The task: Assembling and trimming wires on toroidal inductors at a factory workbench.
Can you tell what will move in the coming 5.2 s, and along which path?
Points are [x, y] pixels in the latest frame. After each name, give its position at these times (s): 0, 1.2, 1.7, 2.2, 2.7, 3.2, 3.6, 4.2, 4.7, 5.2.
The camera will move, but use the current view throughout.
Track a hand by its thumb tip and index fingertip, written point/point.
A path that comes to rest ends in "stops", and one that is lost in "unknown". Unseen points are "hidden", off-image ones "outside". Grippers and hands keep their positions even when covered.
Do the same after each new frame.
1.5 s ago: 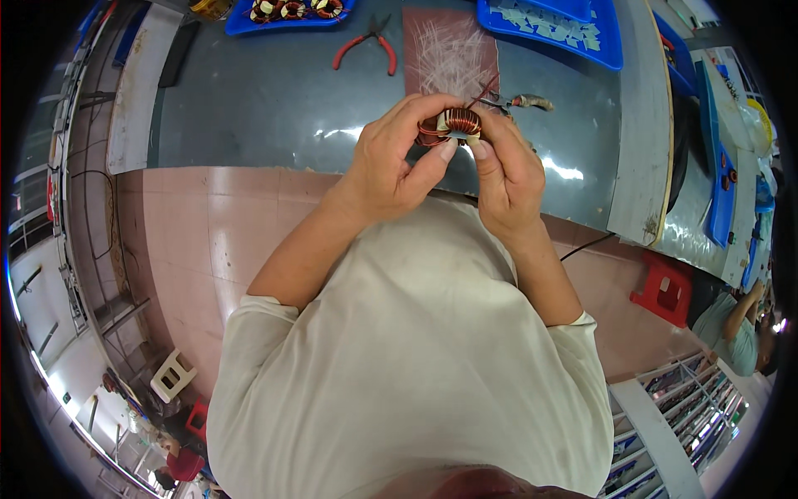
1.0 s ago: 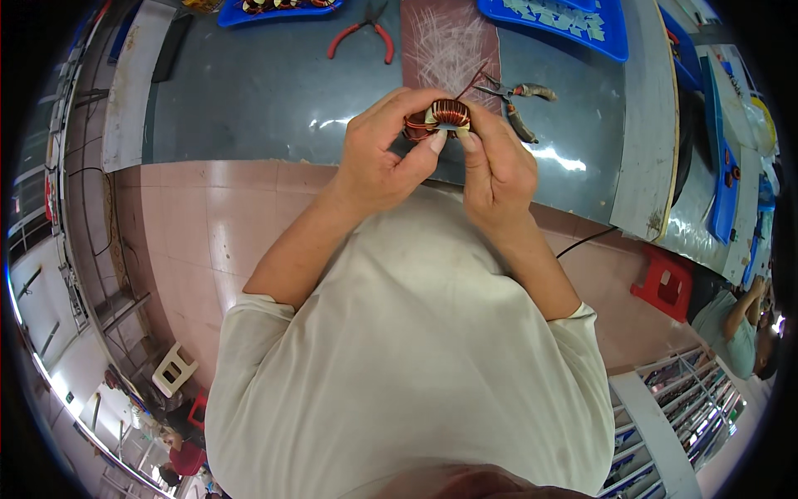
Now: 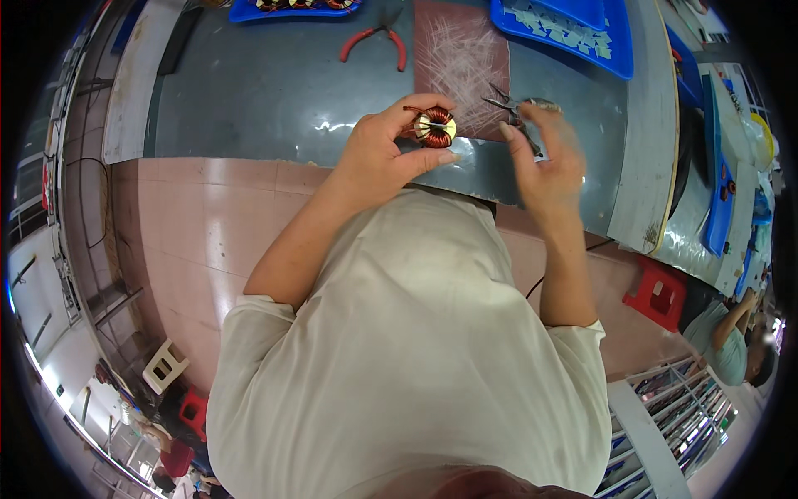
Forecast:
copper-wound toroidal inductor: [434, 127] [413, 133] [421, 153] [398, 78] [432, 84] [488, 54] [467, 30] [454, 28] [452, 30] [444, 30]
worn dark-handled needle-nose pliers: [519, 115] [484, 137] [464, 155] [519, 87] [513, 34] [554, 42] [539, 38] [523, 38] [517, 35] [510, 36]
small translucent square spacer: [435, 127] [417, 135] [462, 93] [499, 62] [482, 17] [525, 42] [514, 41] [496, 40] [490, 35] [472, 22]
left hand: [447, 157]/[449, 108] [441, 162]/[432, 135] [443, 176]/[437, 152] [414, 88]/[424, 68] [444, 77]/[450, 82] [503, 43]/[513, 56] [495, 40]/[498, 28] [489, 31]/[486, 22] [487, 29]/[481, 25] [466, 16]/[465, 21]
right hand: [505, 133]/[521, 104] [494, 149]/[493, 128] [487, 158]/[486, 148] [498, 95]/[506, 102] [490, 47]/[500, 55] [524, 46]/[535, 50] [513, 55]/[527, 54] [500, 58]/[512, 58] [496, 59]/[510, 59] [503, 54]/[509, 44]

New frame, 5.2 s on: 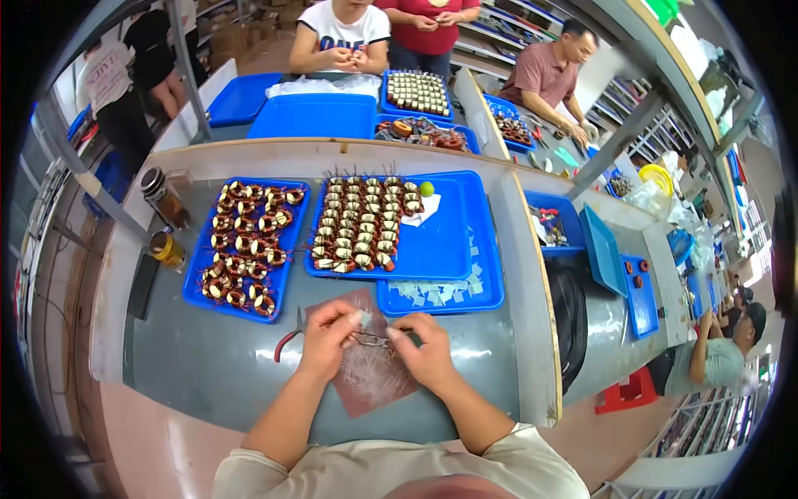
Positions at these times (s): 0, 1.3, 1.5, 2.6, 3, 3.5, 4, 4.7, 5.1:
copper-wound toroidal inductor: [343, 332] [367, 329] [373, 330] [364, 316] [368, 325] [348, 250] [370, 242] [380, 249] [376, 251]
small translucent square spacer: [363, 318] [387, 321] [386, 317] [399, 316] [386, 327] [409, 288] [394, 251] [389, 253] [383, 253]
left hand: [357, 315]/[357, 317] [383, 319]/[385, 321] [382, 316]/[384, 319] [368, 310]/[371, 307] [374, 314]/[379, 317] [315, 217]/[375, 244] [353, 216]/[392, 225] [359, 214]/[399, 231] [351, 216]/[393, 232]
right hand: [392, 334]/[395, 322] [396, 322]/[392, 323] [394, 319]/[391, 321] [404, 315]/[402, 316] [390, 328]/[390, 331] [416, 291]/[415, 290] [405, 257]/[407, 253] [396, 259]/[398, 258] [391, 261]/[394, 260]

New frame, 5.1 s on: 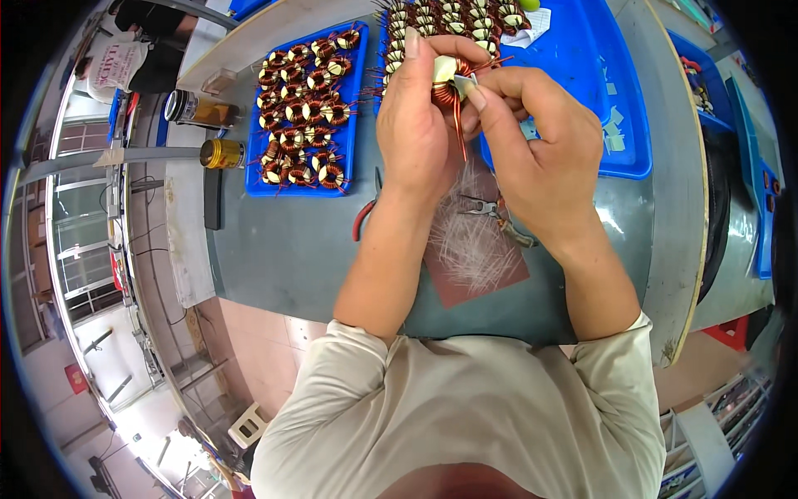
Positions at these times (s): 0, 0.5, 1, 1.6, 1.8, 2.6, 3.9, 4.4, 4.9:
copper-wound toroidal inductor: [451, 82] [447, 85] [449, 85] [449, 91] [450, 91] [450, 100] [419, 84] [489, 75] [472, 78]
small translucent square spacer: [463, 85] [458, 87] [458, 88] [454, 89] [454, 87] [454, 97] [421, 85] [482, 84] [470, 85]
left hand: [394, 36]/[476, 51] [391, 40]/[471, 54] [400, 41]/[473, 59] [398, 60]/[467, 60] [397, 58]/[468, 59] [404, 53]/[473, 70] [334, 46]/[445, 8] [451, 72]/[457, 7] [449, 82]/[444, 18]
right hand: [479, 95]/[484, 94] [477, 96]/[481, 91] [475, 99]/[480, 94] [466, 97]/[473, 94] [465, 98]/[474, 93] [456, 90]/[439, 86] [506, 59]/[484, 48] [490, 94]/[485, 48] [484, 100]/[474, 45]

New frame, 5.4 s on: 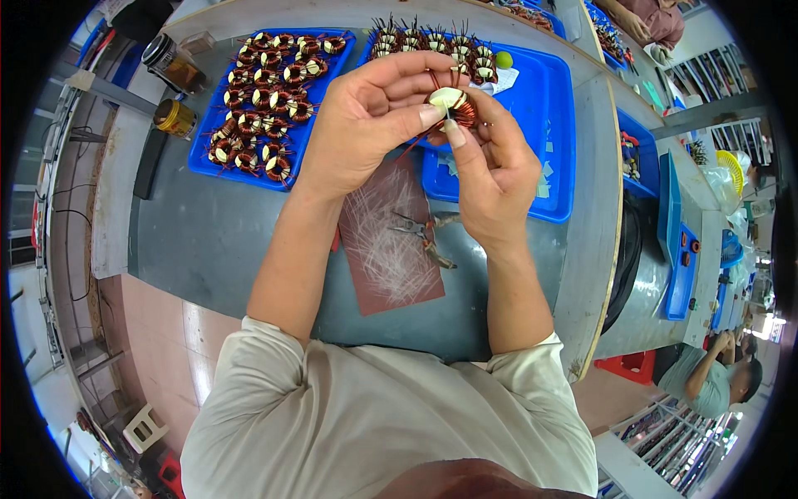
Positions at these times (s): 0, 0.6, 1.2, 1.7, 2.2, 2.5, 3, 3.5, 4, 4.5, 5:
copper-wound toroidal inductor: [450, 112] [372, 242] [343, 339] [323, 305] [316, 318] [331, 330] [350, 340] [371, 355] [345, 350] [356, 359] [363, 372]
worn dark-handled needle-nose pliers: [426, 230] [426, 230] [426, 230] [426, 230] [451, 232] [443, 310] [419, 327] [428, 327] [413, 344] [410, 350] [417, 349]
small translucent square spacer: [448, 117] [379, 247] [344, 340] [324, 304] [319, 319] [334, 331] [352, 341] [349, 346] [346, 350] [358, 360] [364, 372]
left hand: [436, 108]/[446, 59] [382, 276]/[367, 202] [354, 353]/[340, 303] [337, 318]/[346, 289] [347, 339]/[346, 313] [363, 352]/[360, 334] [376, 358]/[375, 342] [379, 368]/[382, 354] [372, 366]/[369, 346] [381, 375]/[380, 356] [377, 387]/[376, 375]
right hand: [451, 127]/[458, 87] [387, 269]/[367, 222] [369, 358]/[344, 325] [431, 277]/[455, 243] [440, 237]/[454, 227] [443, 317]/[434, 301] [425, 330]/[419, 321] [430, 331]/[437, 325] [416, 346]/[410, 334] [408, 344]/[413, 348] [414, 352]/[415, 345]

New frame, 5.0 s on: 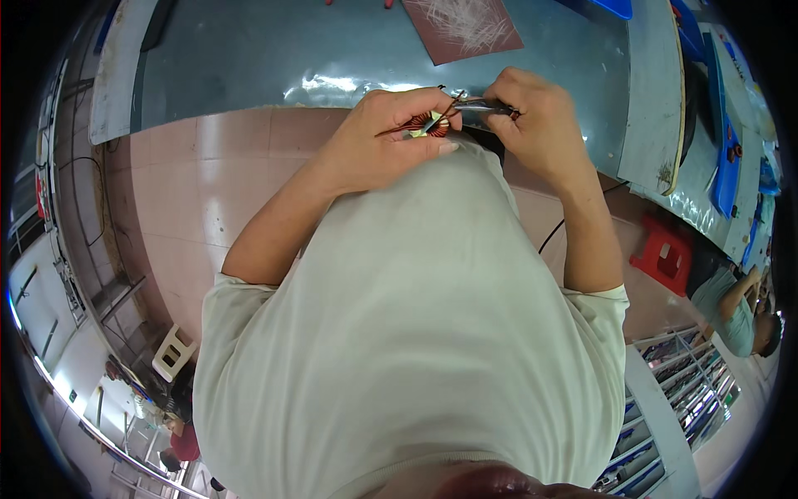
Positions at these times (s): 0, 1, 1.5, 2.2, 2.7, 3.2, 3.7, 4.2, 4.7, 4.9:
copper-wound toroidal inductor: [428, 125] [436, 126] [441, 138] [458, 135] [451, 125] [438, 111] [444, 115] [445, 112] [440, 109] [435, 106]
worn dark-handled needle-nose pliers: [495, 107] [483, 110] [486, 120] [497, 118] [499, 115] [493, 117] [493, 119] [501, 111] [508, 104] [518, 100]
small translucent square spacer: [430, 126] hidden hidden hidden hidden hidden hidden hidden [446, 110] [442, 109]
left hand: [448, 149]/[447, 129] [443, 114]/[463, 129] [449, 125]/[470, 144] [464, 117]/[488, 142] [459, 114]/[477, 121] [451, 116]/[464, 113] [460, 121]/[472, 112] [461, 116]/[465, 109] [461, 122]/[465, 121] [462, 127]/[456, 123]
right hand: [491, 113]/[492, 102] [481, 115]/[471, 99] [484, 119]/[475, 102] [475, 103]/[492, 104] [498, 116]/[493, 94] [484, 121]/[485, 107] [479, 124]/[478, 115] [493, 110]/[502, 105] [508, 111]/[507, 93] [519, 109]/[518, 86]

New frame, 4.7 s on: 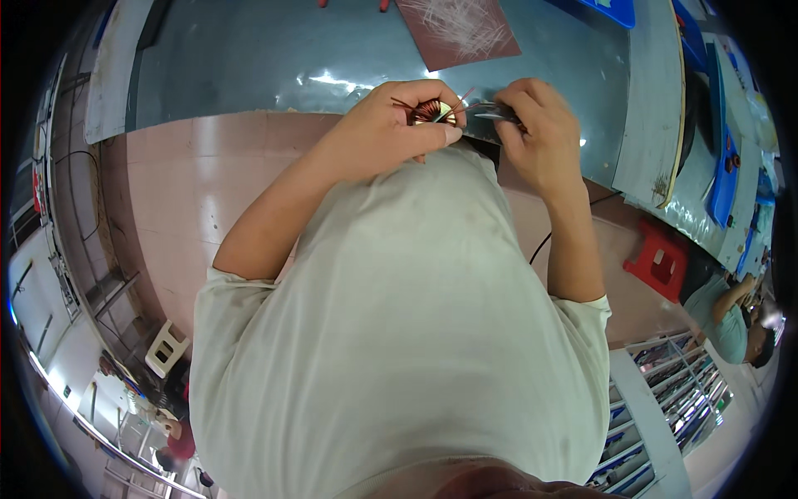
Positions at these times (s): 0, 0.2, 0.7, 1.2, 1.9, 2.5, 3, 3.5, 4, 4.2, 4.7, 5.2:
copper-wound toroidal inductor: [433, 116] [428, 113] [430, 118] [440, 143] [434, 119] [433, 115] [442, 98] [445, 119] [439, 120] [442, 129] [437, 106] [445, 117]
worn dark-handled needle-nose pliers: [503, 112] [513, 108] [493, 120] [489, 137] [519, 111] [505, 99] [526, 106] [497, 99] [489, 104] [487, 108] [511, 111] [507, 107]
left hand: [454, 130]/[458, 128] [455, 135]/[449, 131] [455, 136]/[445, 136] [453, 161]/[440, 159] [467, 133]/[461, 136] [461, 127]/[456, 135] [461, 103]/[466, 97] [471, 141]/[465, 134] [460, 140]/[450, 132] [460, 153]/[453, 146] [466, 118]/[461, 113] [464, 133]/[471, 116]
right hand: [503, 119]/[502, 100] [514, 116]/[513, 93] [501, 125]/[501, 105] [489, 125]/[505, 126] [485, 112]/[481, 107] [468, 106]/[467, 109] [495, 111]/[487, 114] [499, 108]/[493, 95] [490, 109]/[481, 98] [489, 115]/[478, 102] [514, 120]/[513, 104] [511, 117]/[511, 103]

